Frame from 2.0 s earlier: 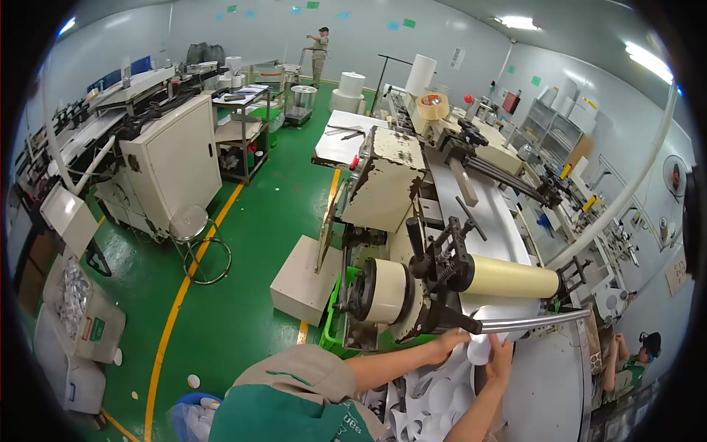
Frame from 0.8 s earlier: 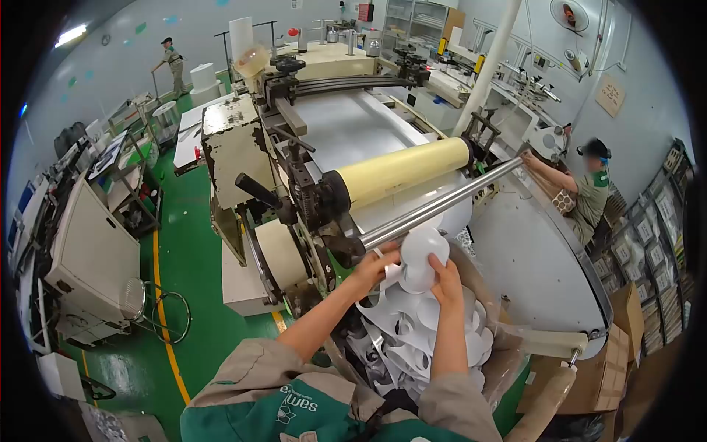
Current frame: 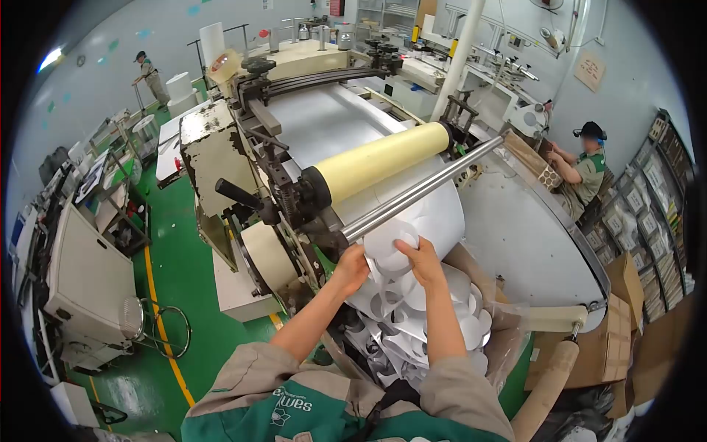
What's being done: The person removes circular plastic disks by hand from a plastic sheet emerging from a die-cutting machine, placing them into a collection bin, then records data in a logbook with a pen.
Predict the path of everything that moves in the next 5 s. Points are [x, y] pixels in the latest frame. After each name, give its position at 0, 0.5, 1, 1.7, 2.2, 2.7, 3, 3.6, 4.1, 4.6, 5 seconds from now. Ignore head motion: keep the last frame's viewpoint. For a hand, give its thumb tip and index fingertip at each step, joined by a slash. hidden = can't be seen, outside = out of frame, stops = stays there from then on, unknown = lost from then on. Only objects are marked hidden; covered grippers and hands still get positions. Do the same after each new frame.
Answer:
bunch of white plastic disks: [391, 248] [410, 364] [478, 367] [474, 282] [416, 266] [426, 233] [436, 260] [445, 258] [394, 243] [464, 256] [389, 242]
perforated silver plastic sheet: [414, 227] [404, 243] [403, 257] [412, 250] [404, 200] [375, 250] [397, 248] [391, 255] [422, 227] [408, 242] [428, 237]
left hand: [369, 241]/[380, 236] [371, 245]/[380, 245] [376, 256]/[379, 252] [372, 238]/[379, 238] [351, 218]/[358, 216] [366, 231]/[372, 229] [364, 233]/[371, 230] [352, 229]/[358, 223] [362, 238]/[366, 232] [360, 236]/[366, 230] [366, 243]/[371, 237]
right hand: [402, 243]/[400, 234] [412, 359]/[427, 353] [477, 372]/[485, 370] [472, 287]/[471, 282] [422, 268]/[420, 257] [438, 244]/[437, 230] [444, 261]/[442, 255] [450, 262]/[442, 253] [402, 238]/[401, 231] [470, 260]/[465, 251] [400, 240]/[400, 234]

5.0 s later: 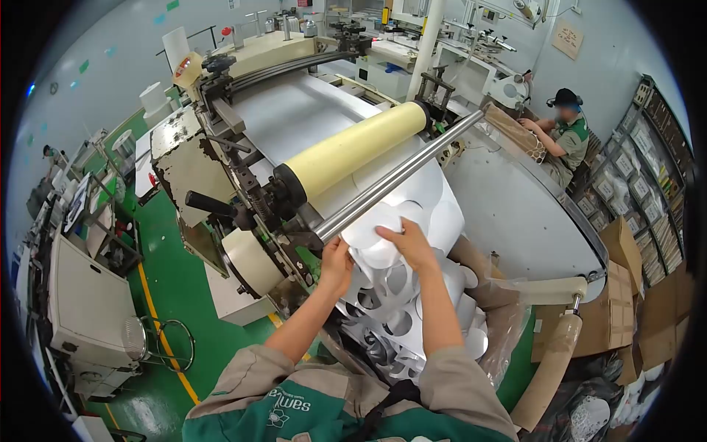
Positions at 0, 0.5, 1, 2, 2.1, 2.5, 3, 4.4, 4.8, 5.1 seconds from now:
bunch of white plastic disks: [372, 233] [428, 232] [383, 227] [435, 232] [432, 230] [374, 226] [455, 256] [426, 262] [431, 270] [397, 418]
perforated silver plastic sheet: [414, 221] [391, 234] [394, 266] [384, 237] [383, 235] [411, 204] [391, 228] [395, 227] [397, 213] [409, 234]
left hand: [348, 237]/[353, 230] [331, 214]/[339, 208] [344, 231]/[351, 223] [333, 223]/[342, 215] [322, 218]/[332, 208] [340, 220]/[351, 209] [246, 274]/[240, 261] [354, 254]/[350, 245] [379, 268]/[384, 257] [413, 315]/[418, 311]
right hand: [383, 230]/[383, 223] [435, 231]/[431, 221] [395, 222]/[391, 215] [441, 236]/[437, 225] [439, 232]/[436, 221] [380, 214]/[377, 205] [462, 263]/[457, 257] [441, 266]/[438, 252] [439, 279]/[432, 264] [399, 426]/[403, 416]

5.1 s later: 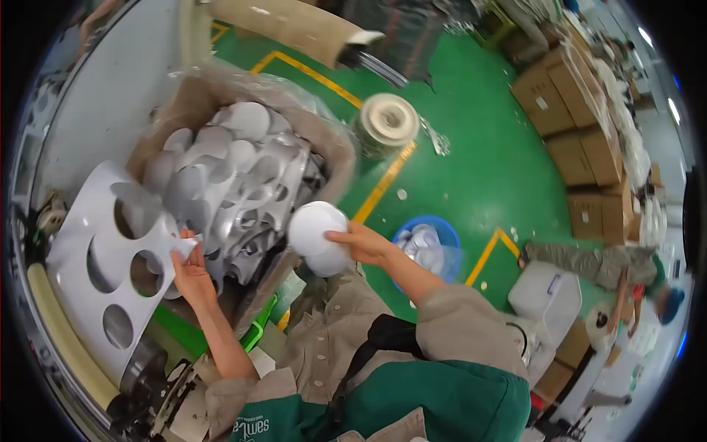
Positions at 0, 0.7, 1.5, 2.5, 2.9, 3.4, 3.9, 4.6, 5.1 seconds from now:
bunch of white plastic disks: [320, 238] [461, 283] hidden hidden hidden hidden hidden hidden hidden
left hand: [169, 254]/[173, 237] [255, 266]/[239, 263] [330, 383]/[325, 375] outside outside outside outside outside outside
right hand: [330, 237]/[320, 225] [466, 284]/[464, 284] [418, 334]/[418, 337] [278, 434]/[281, 426] outside outside outside outside outside

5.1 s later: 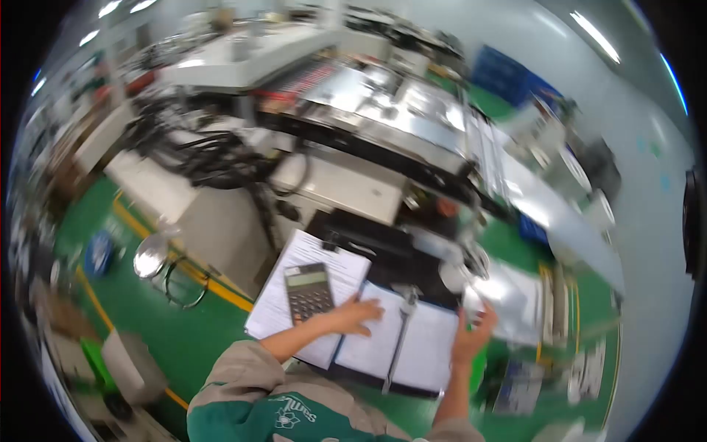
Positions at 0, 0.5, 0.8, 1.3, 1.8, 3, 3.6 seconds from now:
large metal scissors: [474, 262] [522, 222] [288, 296] [86, 318] [54, 263] hidden hidden
left hand: [367, 336]/[379, 319] [303, 327]/[307, 310] [176, 335]/[198, 329] [73, 315]/[75, 310] [45, 283]/[47, 284] unknown
right hand: [457, 315]/[474, 303] [521, 243]/[527, 232] [207, 331]/[195, 311] [86, 329]/[78, 318] [48, 270]/[47, 266] unknown

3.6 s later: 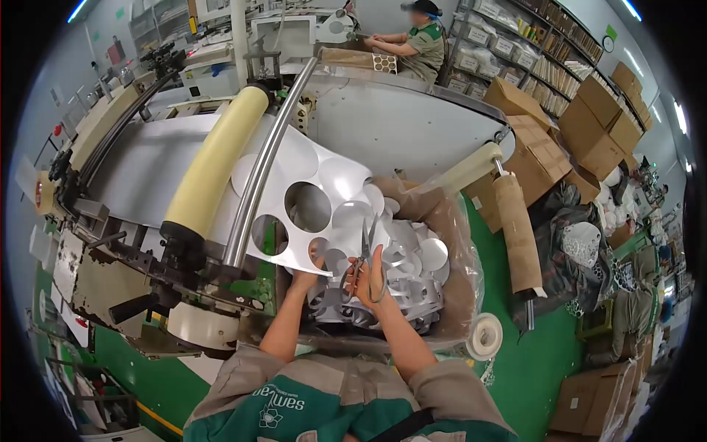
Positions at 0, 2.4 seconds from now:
perforated silver plastic sheet: [304, 204] [284, 216]
left hand: [324, 257]/[319, 240] [65, 328]/[67, 332]
right hand: [384, 247]/[351, 261] [391, 382]/[397, 375]

